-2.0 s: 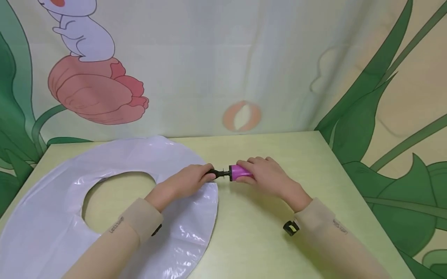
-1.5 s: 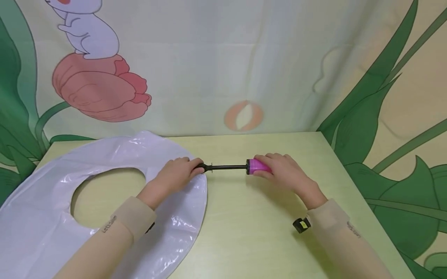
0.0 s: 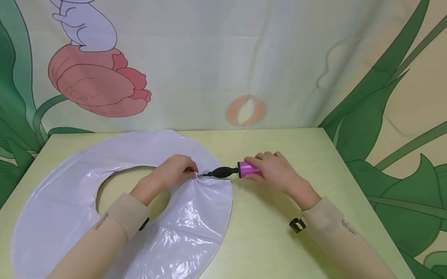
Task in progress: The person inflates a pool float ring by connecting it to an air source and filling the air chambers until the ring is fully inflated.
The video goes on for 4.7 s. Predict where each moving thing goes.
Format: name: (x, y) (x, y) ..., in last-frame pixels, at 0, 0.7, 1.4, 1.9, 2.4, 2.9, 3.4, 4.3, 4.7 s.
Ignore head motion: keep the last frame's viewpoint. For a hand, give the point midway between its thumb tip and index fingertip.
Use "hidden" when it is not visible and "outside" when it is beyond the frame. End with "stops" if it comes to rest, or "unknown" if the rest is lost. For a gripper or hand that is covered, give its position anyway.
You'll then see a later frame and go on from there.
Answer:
pale lavender inflatable pool ring: (137, 150) (138, 150) (139, 150) (140, 149) (141, 148) (139, 148) (128, 149) (109, 150) (118, 150)
pink and black hand air pump: (244, 170) (243, 167) (242, 167) (241, 166) (241, 168) (241, 172) (237, 175) (247, 172) (235, 173)
left hand: (195, 171) (197, 176) (197, 175) (199, 173) (198, 171) (196, 171) (209, 169) (201, 171) (205, 171)
right hand: (239, 166) (239, 164) (238, 165) (236, 164) (235, 166) (234, 168) (231, 171) (238, 168) (230, 168)

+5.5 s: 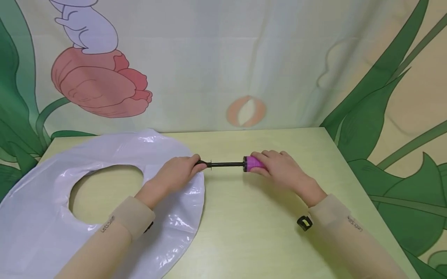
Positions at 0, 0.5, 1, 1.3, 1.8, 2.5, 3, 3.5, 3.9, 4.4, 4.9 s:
pale lavender inflatable pool ring: (112, 150) (117, 150) (119, 149) (111, 149) (107, 149) (110, 149) (112, 149) (126, 149) (121, 149) (114, 150) (106, 149)
pink and black hand air pump: (250, 164) (243, 166) (237, 166) (241, 164) (246, 165) (248, 162) (246, 165) (236, 166) (236, 165) (240, 165) (248, 163)
right hand: (240, 162) (236, 163) (232, 162) (234, 161) (237, 161) (238, 159) (238, 161) (232, 162) (231, 163) (234, 161) (237, 161)

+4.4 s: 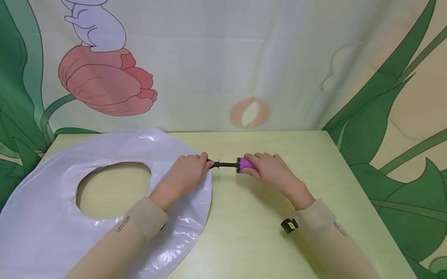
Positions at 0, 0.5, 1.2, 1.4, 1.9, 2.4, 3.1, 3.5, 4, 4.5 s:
pale lavender inflatable pool ring: (119, 148) (111, 147) (121, 147) (127, 148) (130, 147) (117, 147) (132, 145) (114, 147) (121, 147) (127, 147)
pink and black hand air pump: (243, 165) (251, 163) (243, 166) (235, 168) (239, 164) (249, 164) (238, 156) (254, 157) (246, 159) (244, 162)
left hand: (204, 161) (199, 158) (205, 160) (210, 162) (211, 162) (205, 159) (211, 155) (200, 155) (203, 157) (208, 160)
right hand: (237, 161) (240, 161) (237, 164) (232, 165) (234, 165) (240, 162) (234, 156) (246, 156) (242, 157) (240, 160)

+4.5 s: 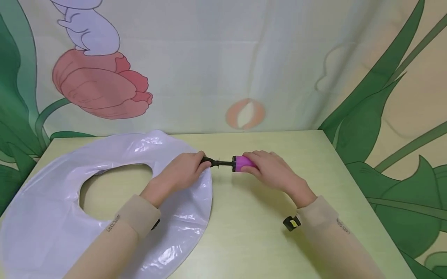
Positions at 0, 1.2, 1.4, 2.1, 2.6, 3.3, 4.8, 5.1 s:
pale lavender inflatable pool ring: (121, 150) (109, 151) (120, 150) (123, 151) (119, 151) (121, 151) (125, 151) (115, 152)
pink and black hand air pump: (240, 164) (250, 163) (239, 164) (232, 161) (235, 160) (238, 159) (237, 159) (247, 159)
right hand: (236, 161) (258, 148) (249, 151) (246, 149) (249, 147) (258, 145) (257, 144) (266, 146)

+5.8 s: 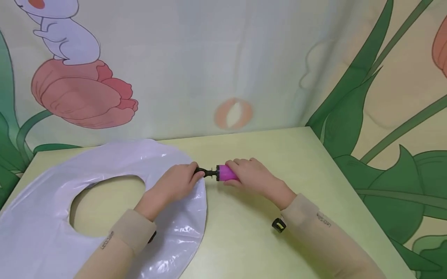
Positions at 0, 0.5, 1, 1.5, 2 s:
pale lavender inflatable pool ring: (112, 160) (109, 161) (107, 160) (97, 161) (93, 161)
pink and black hand air pump: (224, 173) (226, 175) (225, 171) (235, 170) (237, 170)
left hand: (196, 171) (195, 172) (195, 170) (189, 169) (186, 170)

